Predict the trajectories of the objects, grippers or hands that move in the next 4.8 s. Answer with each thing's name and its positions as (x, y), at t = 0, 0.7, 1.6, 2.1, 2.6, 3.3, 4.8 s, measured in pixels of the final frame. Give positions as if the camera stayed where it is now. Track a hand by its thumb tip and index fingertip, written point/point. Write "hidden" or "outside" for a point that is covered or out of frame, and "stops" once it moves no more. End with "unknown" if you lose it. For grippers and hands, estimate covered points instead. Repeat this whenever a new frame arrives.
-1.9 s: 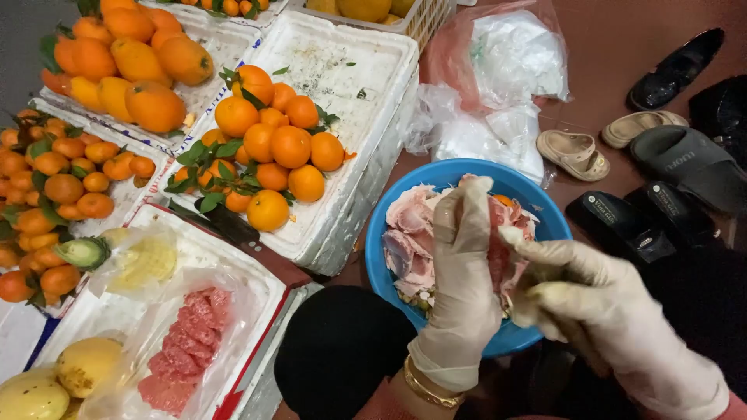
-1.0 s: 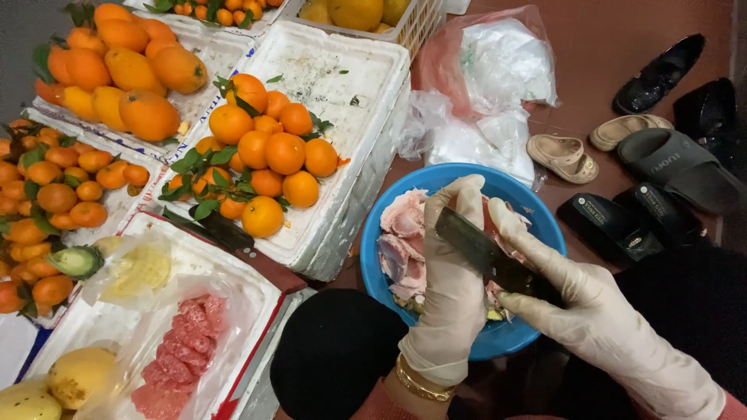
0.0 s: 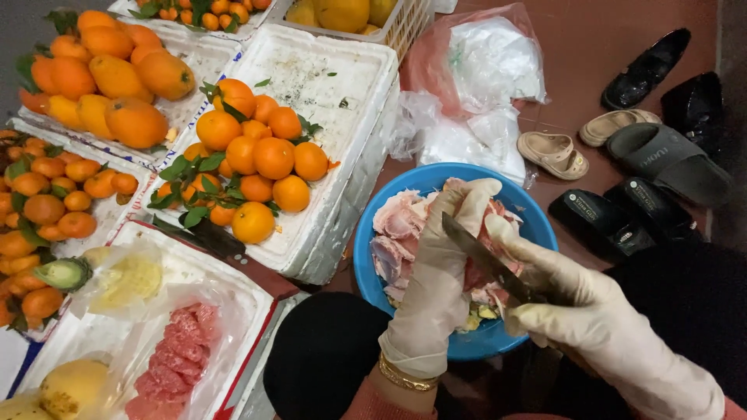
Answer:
kitchen knife with dark blade and wooden handle: (525, 294) (530, 295) (568, 267) (530, 294) (521, 272) (543, 302) (551, 312)
pink pomelo segment: (482, 254) (485, 242) (492, 265) (486, 257) (489, 270) (489, 267) (476, 277)
left hand: (481, 198)/(492, 196) (465, 203)/(479, 189) (495, 217)/(498, 208) (480, 212)/(498, 203) (489, 222)/(497, 205) (485, 235)/(505, 210) (452, 232)/(460, 219)
right hand: (522, 327)/(502, 243) (527, 330)/(508, 236) (590, 267)/(515, 259) (531, 331)/(516, 242) (513, 308)/(507, 246) (549, 341)/(519, 243) (546, 345)/(528, 244)

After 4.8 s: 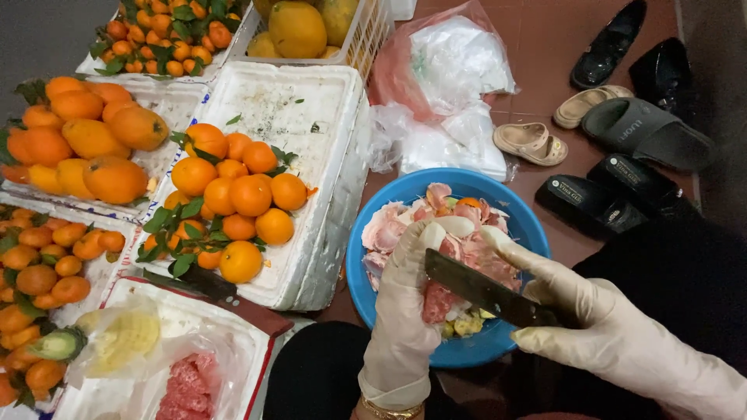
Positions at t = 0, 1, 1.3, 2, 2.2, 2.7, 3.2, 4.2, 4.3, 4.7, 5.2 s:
kitchen knife with dark blade and wooden handle: (525, 313) (521, 295) (539, 292) (529, 282) (527, 270) (588, 221) (472, 299) hidden hidden hidden hidden
pink pomelo segment: (449, 286) (462, 302) (465, 292) (471, 298) (474, 295) (459, 300) (423, 260) hidden hidden hidden hidden
left hand: (419, 244)/(427, 229) (457, 258)/(475, 250) (462, 248)/(467, 239) (472, 255)/(477, 246) (472, 257)/(481, 246) (458, 258)/(470, 251) (401, 211)/(412, 208) (395, 228)/(393, 219) (407, 226)/(403, 218) (435, 242)/(429, 231) (363, 401)/(278, 297)
right hand: (524, 347)/(495, 246) (538, 321)/(487, 268) (556, 298)/(496, 266) (535, 309)/(490, 250) (538, 288)/(499, 242) (580, 213)/(539, 208) (464, 311)/(462, 276) unknown

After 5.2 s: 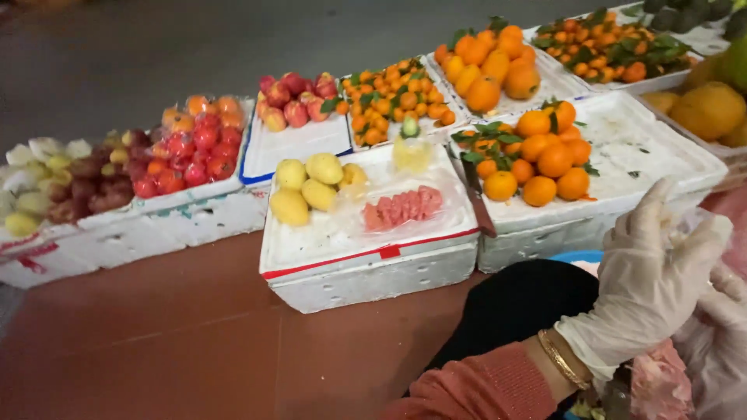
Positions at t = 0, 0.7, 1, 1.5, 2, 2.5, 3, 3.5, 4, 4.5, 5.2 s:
kitchen knife with dark blade and wooden handle: hidden hidden hidden hidden hidden hidden hidden hidden hidden (645, 375) outside
pink pomelo segment: hidden (418, 196) (397, 206) (393, 206) (394, 215) (396, 211) (395, 210) (390, 228) stops
clear plastic bag of peeled pomelo segments: (402, 209) (399, 212) (415, 213) (418, 213) (420, 219) (420, 218) (418, 213) (427, 221) (414, 225) stops
left hand: (713, 240)/(660, 183) (351, 213)/(328, 207) (371, 219)/(358, 212) (366, 237)/(355, 216) (376, 222)/(368, 237) (376, 230)/(372, 236) (360, 226)/(359, 227) (361, 225)/(361, 228) (341, 240)/(325, 236) (512, 217)/(507, 194) (660, 332)/(657, 332)
right hand: (691, 291)/(681, 256) (426, 196)/(431, 190) (404, 206)/(412, 198) (399, 207)/(407, 199) (403, 216)/(408, 207) (402, 212)/(411, 202) (401, 210)/(410, 200) (396, 232)/(395, 225) (544, 194)/(544, 180) (622, 401)/(667, 366) (734, 414)/(741, 403)

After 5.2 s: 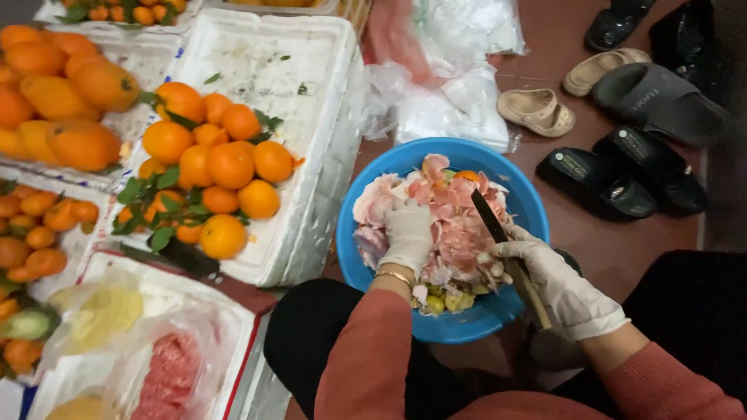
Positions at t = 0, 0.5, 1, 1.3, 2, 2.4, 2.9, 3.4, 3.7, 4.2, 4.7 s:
kitchen knife with dark blade and wooden handle: (511, 259) (520, 248) (518, 248) (571, 289) (501, 313) (483, 304) (468, 294) (473, 274) (546, 269) (526, 305) (509, 338)
pink pomelo segment with pale membrane: hidden (414, 197) (471, 253) (456, 261) (412, 247) (429, 249) (428, 259) (433, 280) (440, 284) (434, 289) (431, 258)
left hand: (421, 212)/(421, 209) (401, 177)/(396, 176) (467, 237)/(456, 228) (438, 229)/(469, 224) (381, 222)/(405, 213) (406, 228)/(417, 231) (406, 230)/(418, 229) (418, 236)/(437, 240) (430, 248)/(446, 242) (443, 242)/(437, 269) (413, 227)/(425, 214)
right hand: (496, 251)/(492, 224) (503, 232)/(502, 214) (485, 246)/(495, 197) (557, 293)/(529, 215) (487, 346)/(467, 258) (458, 339)/(452, 238) (456, 337)/(444, 242) (478, 298)/(451, 251) (531, 248)/(470, 215) (477, 235)/(478, 240) (472, 235)/(478, 238)

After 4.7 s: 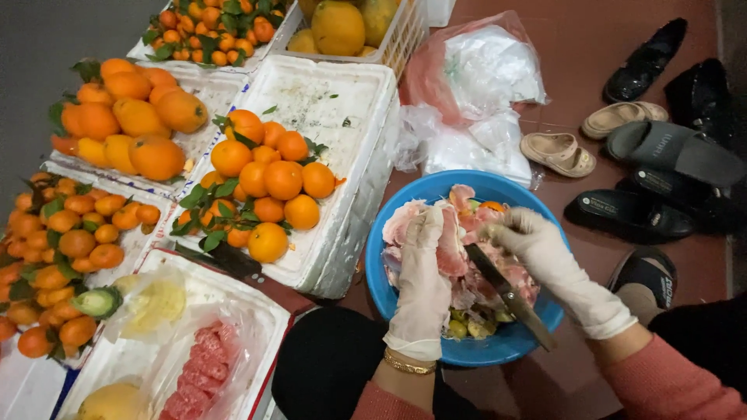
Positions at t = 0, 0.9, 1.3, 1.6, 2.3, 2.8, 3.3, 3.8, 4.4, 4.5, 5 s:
left hand: (437, 215)/(447, 207) (434, 214)/(439, 218) (441, 226)/(449, 211) (442, 228)/(453, 218) (440, 223)/(446, 216) (431, 224)/(439, 217) (420, 213)/(423, 212) (416, 211)/(421, 207) (437, 216)/(435, 199) (458, 218)/(448, 195) (446, 231)/(458, 211)
right hand: (486, 237)/(492, 241) (467, 244)/(461, 227) (468, 236)/(462, 220) (468, 235)/(457, 217) (471, 239)/(466, 235) (461, 252)/(460, 247) (465, 262)/(458, 255) (459, 241)/(453, 228) (460, 243)/(454, 235) (457, 244)/(454, 237) (475, 237)/(470, 239)

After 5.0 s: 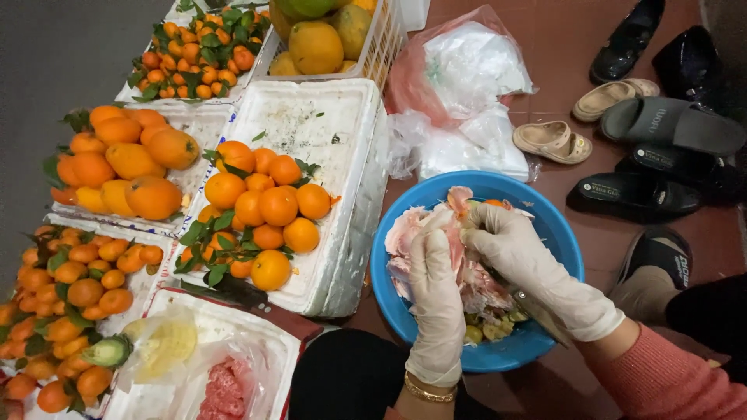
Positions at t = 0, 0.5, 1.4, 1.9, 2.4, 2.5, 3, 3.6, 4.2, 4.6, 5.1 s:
pink pomelo segment with pale membrane: (453, 240) (432, 248) (423, 247) (424, 246) (426, 251) (430, 248) (426, 253) (447, 253) (462, 261) (456, 275) (462, 266)
scrap of pale pink pomelo membrane: hidden hidden hidden hidden hidden hidden hidden hidden (475, 222) (522, 188) hidden
left hand: (437, 238)/(448, 216) (414, 237)/(408, 206) (443, 230)/(421, 209) (429, 243)/(413, 214) (399, 223)/(403, 204) (407, 214)/(408, 199) (383, 222)/(403, 216) (430, 214)/(419, 211) (456, 232)/(459, 217) (447, 245)/(464, 226) (447, 243)/(463, 219)
right hand: (470, 237)/(466, 239) (448, 262)/(447, 259) (447, 274)/(443, 271) (454, 274)/(455, 269) (453, 269)/(444, 265) (447, 276)/(441, 271) (457, 270)/(453, 263) (467, 254)/(468, 250) (489, 219)/(490, 213) (539, 200)/(544, 201) (496, 266)/(483, 244)

